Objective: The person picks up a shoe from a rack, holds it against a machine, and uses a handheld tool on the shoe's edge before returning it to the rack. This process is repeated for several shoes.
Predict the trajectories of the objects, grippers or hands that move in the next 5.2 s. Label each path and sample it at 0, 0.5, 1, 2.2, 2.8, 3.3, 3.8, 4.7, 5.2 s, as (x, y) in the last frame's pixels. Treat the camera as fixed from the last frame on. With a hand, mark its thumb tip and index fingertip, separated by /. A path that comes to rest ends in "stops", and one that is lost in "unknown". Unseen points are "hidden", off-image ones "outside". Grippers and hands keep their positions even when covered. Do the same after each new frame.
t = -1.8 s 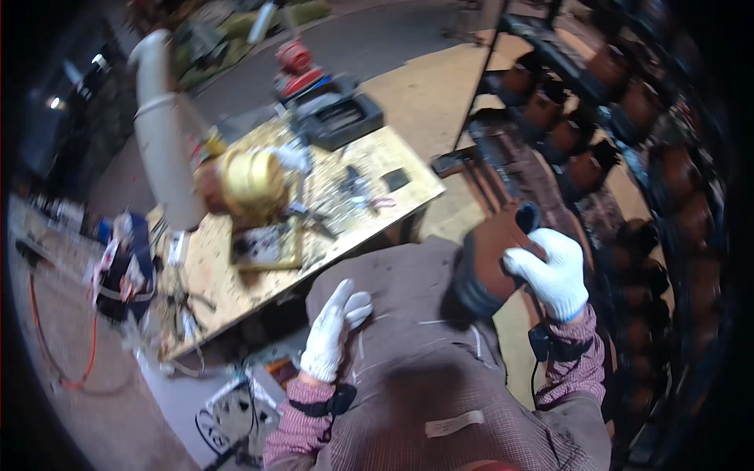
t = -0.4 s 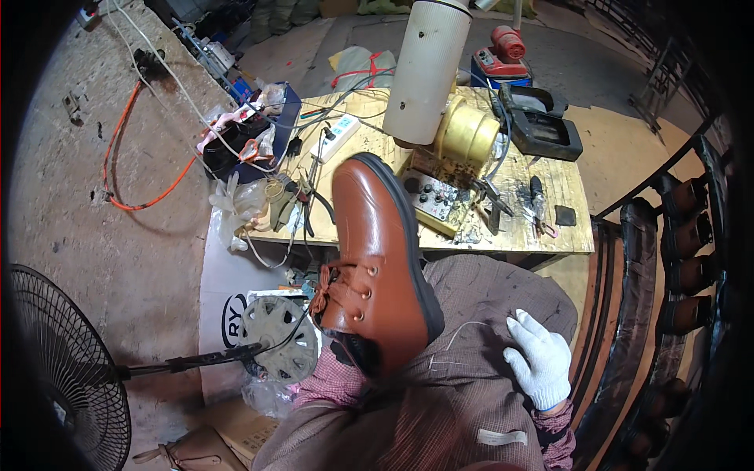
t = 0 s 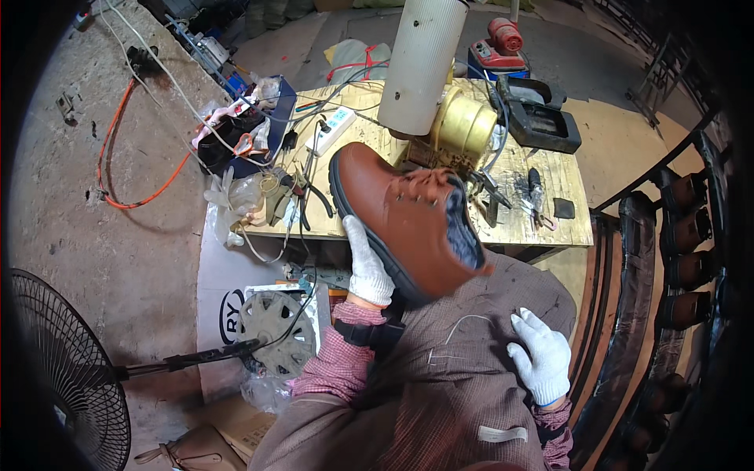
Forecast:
brown leather lace-up shoe: (406, 224) (362, 173) (362, 145) (381, 290) (427, 306) (421, 307) (417, 303) (396, 254) (411, 273)
metal spray gun with blue hose: (490, 194) (490, 194) (490, 194) (486, 202) (536, 284) (520, 295) (498, 309) (514, 272) (501, 191)
left hand: (343, 215)/(381, 196) (332, 165)/(320, 166) (348, 130)/(304, 155) (355, 263)/(403, 255) (409, 258)/(451, 262) (419, 247)/(448, 249) (412, 254)/(431, 249) (396, 232)/(426, 236) (373, 263)/(410, 251)
right hand: (510, 349)/(517, 321) (516, 341)/(523, 314) (498, 285)/(490, 253) (480, 218)/(484, 203) (493, 301)/(505, 274) (482, 305)/(492, 293) (475, 318)/(488, 304) (495, 293)/(500, 282) (481, 354)/(471, 329)

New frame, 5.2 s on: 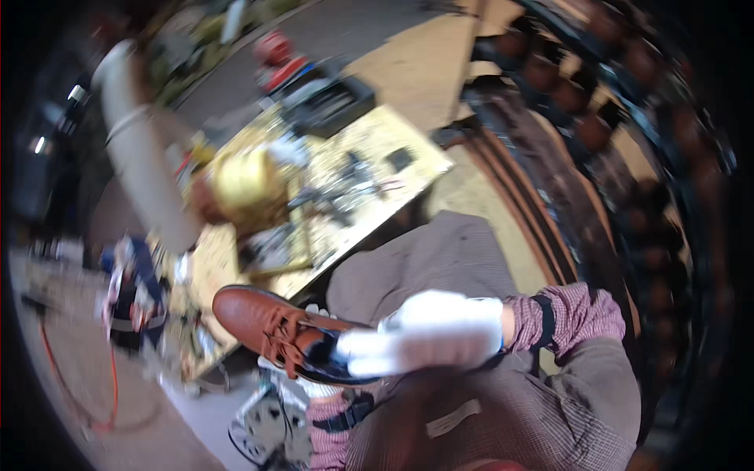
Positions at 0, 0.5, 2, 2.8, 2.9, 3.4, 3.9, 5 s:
brown leather lace-up shoe: (295, 334) (635, 187) (614, 194) stops
brown leather lace-up shoe: (593, 132) (593, 132) (272, 285) (243, 290) (235, 279) (246, 327) (239, 281) (212, 319)
left hand: (279, 339)/(301, 304) (391, 280)/(398, 252) (254, 317)/(268, 288) (219, 314)/(229, 273) (212, 303)/(222, 267) (223, 354)/(237, 306) (216, 301)/(226, 289) (205, 331)/(208, 338)
right hand: (408, 350)/(378, 340) (597, 208)/(613, 210) (420, 336)/(396, 304) (443, 319)/(428, 292) (450, 318)/(437, 291) (438, 320)/(423, 295) (452, 316)/(440, 291) (326, 330)/(314, 322)

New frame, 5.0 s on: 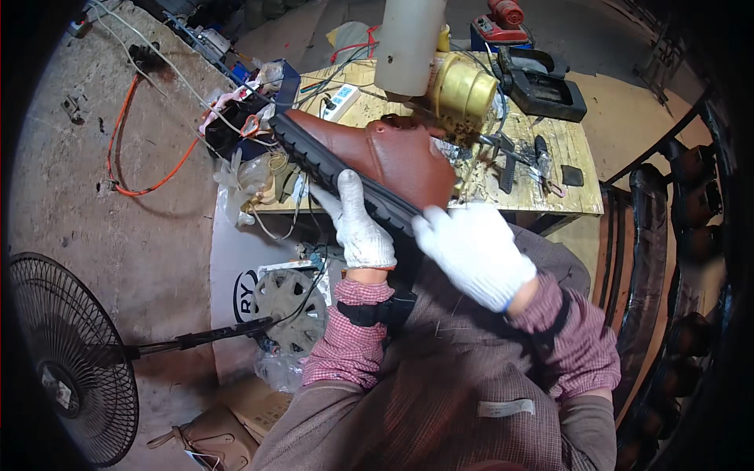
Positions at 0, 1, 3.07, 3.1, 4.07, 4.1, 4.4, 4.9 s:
brown leather lace-up shoe: (371, 167) (382, 183) (700, 285) stops
brown leather lace-up shoe: (700, 244) (700, 244) (426, 217) (420, 216) (358, 180) (359, 181) (401, 170) (375, 90)
left hand: (338, 174)/(315, 185) (327, 198)/(362, 172) (384, 229)/(430, 214) (373, 227)/(416, 212) (307, 210)/(347, 182) (307, 211)/(349, 182) (346, 172)/(381, 160) (328, 112)/(296, 133)
right hand: (444, 254)/(440, 240) (510, 306)/(520, 256) (481, 353)/(484, 309) (484, 344)/(488, 297) (535, 298)/(544, 266) (535, 299)/(544, 267) (537, 307)/(547, 277) (540, 296)/(549, 267)

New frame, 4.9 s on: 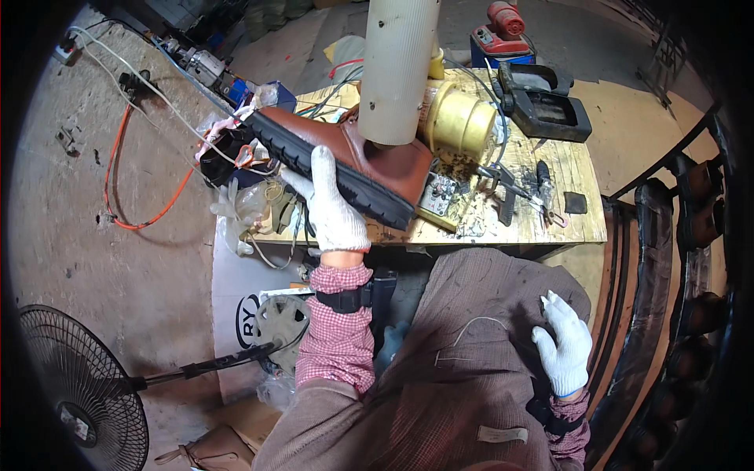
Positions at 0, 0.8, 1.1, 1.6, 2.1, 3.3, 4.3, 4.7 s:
brown leather lace-up shoe: (348, 162) (346, 240) (334, 188) (384, 273) hidden hidden hidden hidden
metal spray gun with blue hose: (507, 188) (507, 188) (507, 188) (496, 185) (498, 202) (506, 313) (486, 338) (504, 188)
left hand: (315, 153)/(288, 168) (324, 200)/(305, 203) (304, 157)/(288, 172) (329, 255)/(361, 233) unknown
right hand: (536, 332)/(546, 304) (450, 300)/(451, 294) (512, 273)/(514, 244) (488, 204)/(489, 203) (496, 218)/(488, 214) (472, 326)/(478, 318) (461, 347)/(473, 336) (496, 199)/(491, 198)

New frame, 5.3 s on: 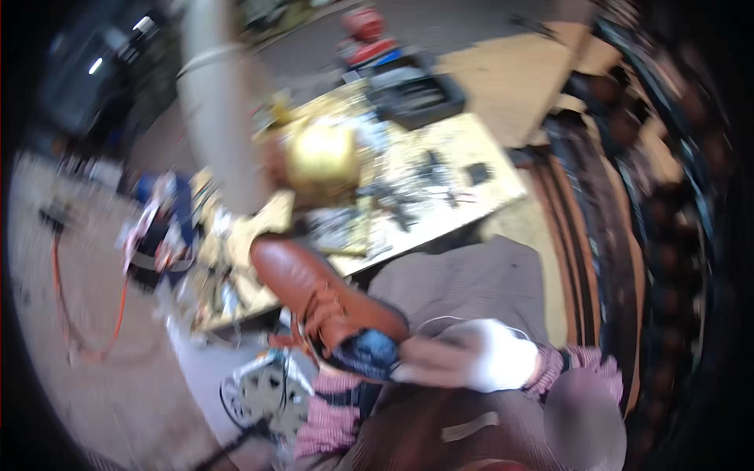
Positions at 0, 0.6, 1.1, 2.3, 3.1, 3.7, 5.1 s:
brown leather lace-up shoe: (330, 309) (636, 185) hidden hidden hidden hidden hidden
brown leather lace-up shoe: (625, 127) (625, 127) (631, 119) (303, 253) (308, 255) (227, 216) (327, 288)
right hand: (443, 369)/(427, 347) (618, 213)/(630, 210) (616, 127)/(626, 117) (472, 356)/(462, 325) (490, 337)/(484, 310) (482, 322)/(474, 295) (488, 337)/(485, 324)

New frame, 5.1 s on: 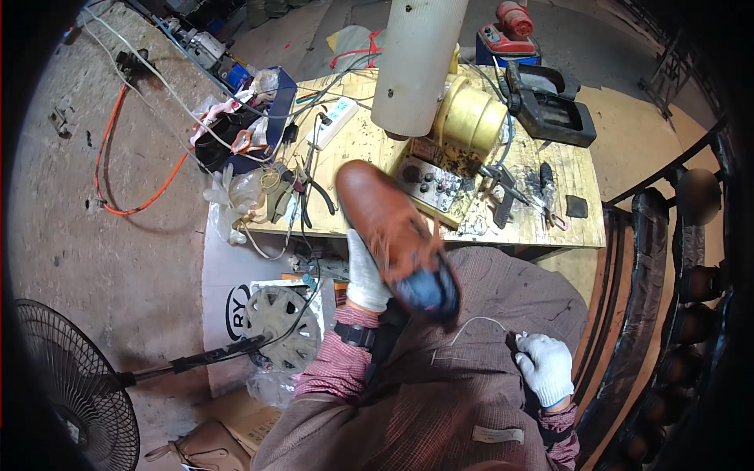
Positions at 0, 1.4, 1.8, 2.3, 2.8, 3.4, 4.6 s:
brown leather lace-up shoe: (397, 241) (693, 247) (697, 245) (701, 243) (701, 243) hidden hidden
brown leather lace-up shoe: (697, 195) (697, 195) (697, 195) (687, 197) (543, 301) (395, 200) (350, 143)
left hand: (351, 235)/(389, 222) (526, 289)/(526, 277) (480, 266)/(481, 264) (488, 255)/(497, 259) (432, 267)/(489, 260) (361, 216)/(386, 202) (326, 133)/(288, 151)
right hand: (516, 357)/(520, 343) (674, 270)/(683, 274) (696, 221)/(710, 203) (670, 202)/(675, 198) (539, 392)/(539, 370) (536, 358)/(551, 325) (537, 340)/(545, 308)

